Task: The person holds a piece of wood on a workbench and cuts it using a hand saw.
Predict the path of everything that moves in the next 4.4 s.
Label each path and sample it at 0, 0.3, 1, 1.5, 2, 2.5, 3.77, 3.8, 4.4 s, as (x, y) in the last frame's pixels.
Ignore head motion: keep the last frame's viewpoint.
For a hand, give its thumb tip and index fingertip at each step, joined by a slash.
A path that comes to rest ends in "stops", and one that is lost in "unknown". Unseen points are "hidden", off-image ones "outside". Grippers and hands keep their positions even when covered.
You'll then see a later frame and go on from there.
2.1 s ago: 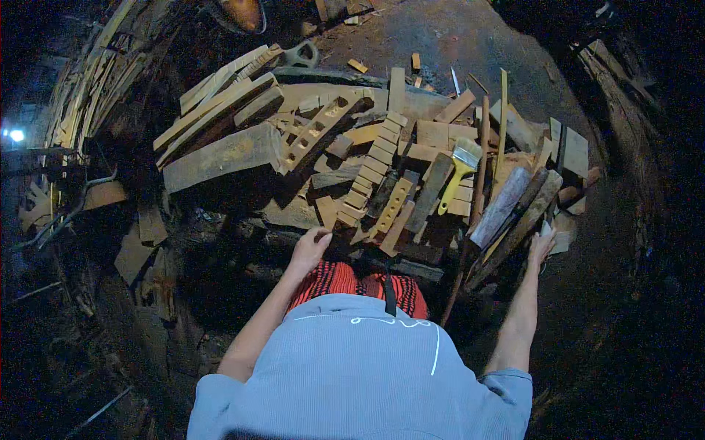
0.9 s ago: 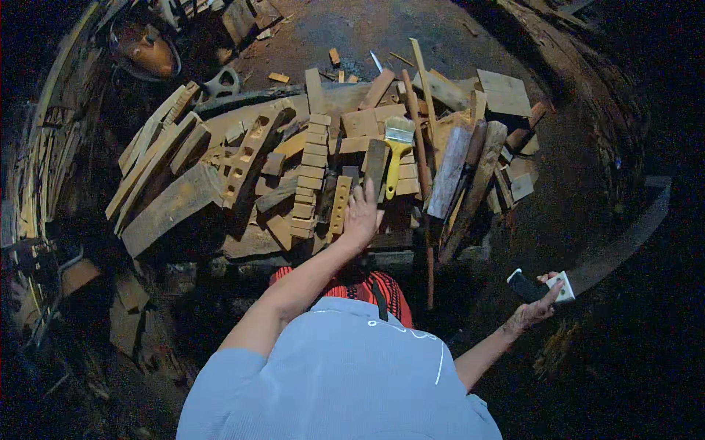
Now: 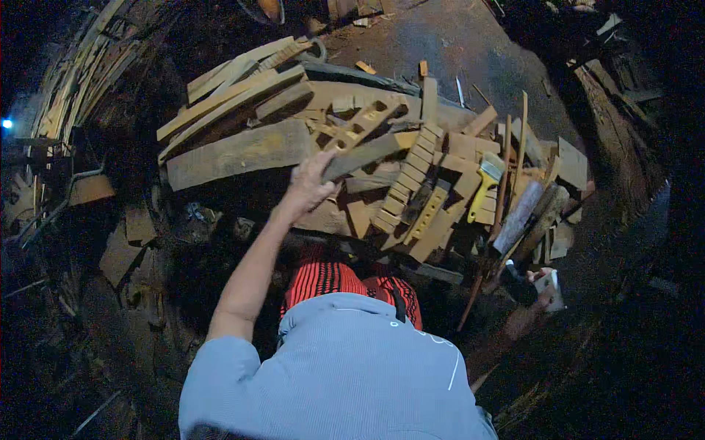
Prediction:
hand saw with white and black handle: (611, 256) (502, 139) (301, 167) (303, 173) (311, 196) (308, 175) (309, 186) (309, 181) (310, 193)
short grey-brown wood block: (355, 158) (262, 141) (271, 141) stops
left hand: (330, 185)/(331, 151) (256, 160)/(259, 133) (285, 127)/(283, 119) (278, 130)/(278, 128) stops
right hand: (547, 283)/(540, 277) (443, 260)/(463, 253) (311, 257)/(313, 234) (310, 261)/(316, 233) (318, 289)/(323, 262) (317, 257)/(321, 228) (317, 277)/(323, 251) (318, 272)/(324, 248) (314, 280)/(321, 251)

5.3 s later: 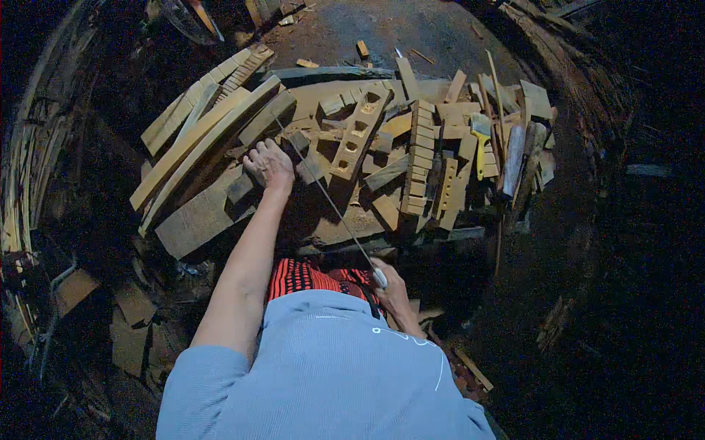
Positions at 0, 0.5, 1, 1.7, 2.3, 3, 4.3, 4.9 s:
hand saw with white and black handle: (336, 208) (303, 160) (344, 224) (312, 175) (312, 173) (340, 218) (296, 147) (332, 203)
right hand: (374, 285)/(374, 259) (357, 235)/(351, 210) (382, 303)/(382, 275) (360, 263)/(358, 234) (361, 252)/(358, 225) (376, 292)/(376, 266) (345, 219)/(339, 193) (377, 287)/(373, 261)

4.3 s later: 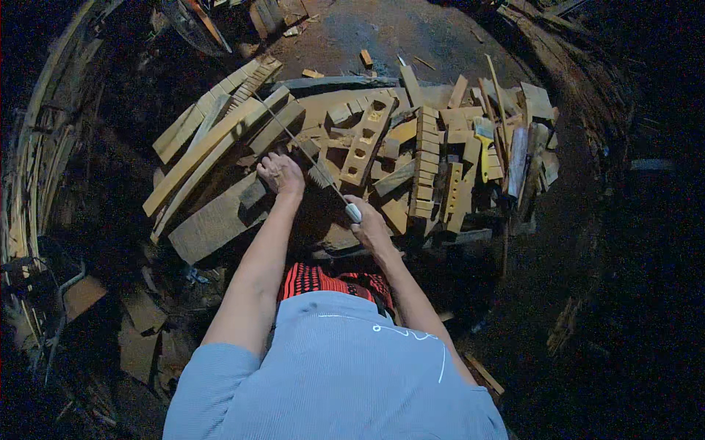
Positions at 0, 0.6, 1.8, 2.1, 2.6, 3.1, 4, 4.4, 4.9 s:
hand saw with white and black handle: (306, 155) (342, 209) (317, 168) (320, 175) (337, 196) (323, 174) (361, 213) (356, 217) (345, 224)
left hand: (282, 158)/(279, 159) (284, 156)/(283, 156) (281, 157)/(280, 158) (281, 155)/(281, 157) (283, 157)/(281, 155) (284, 156)/(282, 156) (284, 154)/(281, 152) (289, 156)/(285, 151) (296, 154)/(287, 157)
right hand: (355, 224)/(349, 198) (387, 290)/(383, 264) (369, 238)/(364, 215) (365, 249)/(365, 229) (384, 276)/(379, 248) (361, 249)/(358, 222) (400, 292)/(399, 265) (389, 299)/(393, 269) (372, 310)/(378, 281)

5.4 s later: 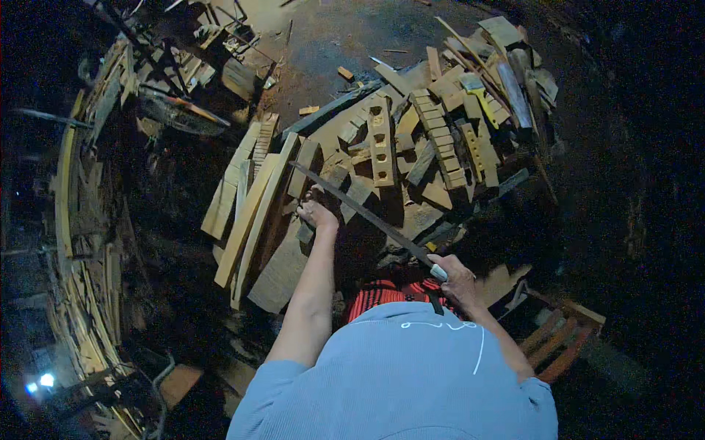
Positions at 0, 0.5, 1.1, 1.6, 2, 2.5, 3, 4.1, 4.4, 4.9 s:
hand saw with white and black handle: (372, 219) (375, 218) (348, 196) (374, 215) (342, 194) (369, 210) (339, 192) (314, 179) (341, 193) (357, 201)
right hand: (440, 281)/(432, 255) (443, 276)/(435, 254) (409, 246)/(398, 222) (441, 269)/(431, 247) (404, 240)/(395, 222) (436, 264)/(425, 243) (397, 238)/(387, 217) (378, 220)/(367, 199) (402, 242)/(394, 221) (424, 253)/(412, 233)

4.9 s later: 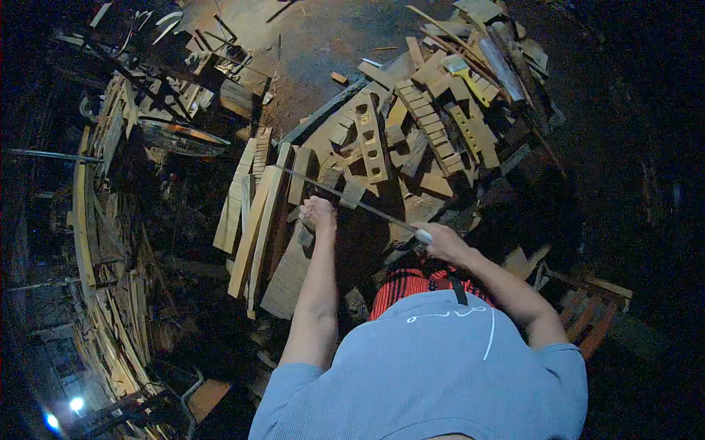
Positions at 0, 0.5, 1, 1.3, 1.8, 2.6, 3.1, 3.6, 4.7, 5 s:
hand saw with white and black handle: (355, 200) (339, 195) (354, 202) (320, 186) (383, 216) (369, 208) (335, 192) (369, 208) (380, 214) (380, 210)
right hand: (429, 245)/(414, 226) (406, 233)/(395, 216) (430, 245)/(418, 227) (383, 222)/(369, 203) (455, 262)/(441, 241) (440, 256)/(431, 238) (398, 227)/(386, 210) (442, 254)/(430, 235) (452, 260)/(438, 239) (456, 250)/(441, 231)

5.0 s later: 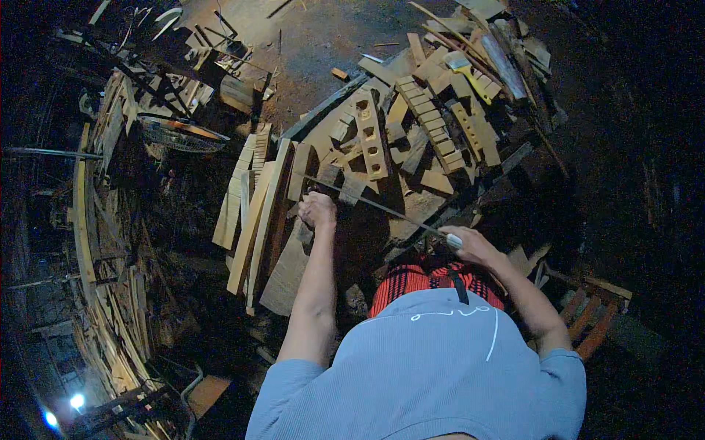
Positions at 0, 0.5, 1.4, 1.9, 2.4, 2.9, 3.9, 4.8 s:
hand saw with white and black handle: (380, 207) (338, 190) (341, 190) (388, 212) (337, 189) (388, 212) (392, 213) (383, 210)
right hand: (456, 249)/(441, 228) (410, 228)/(395, 210) (407, 230)/(392, 212) (467, 261)/(450, 239) (404, 226)/(388, 208) (459, 261)/(446, 240) (472, 262)/(457, 240) (457, 258)/(445, 236)

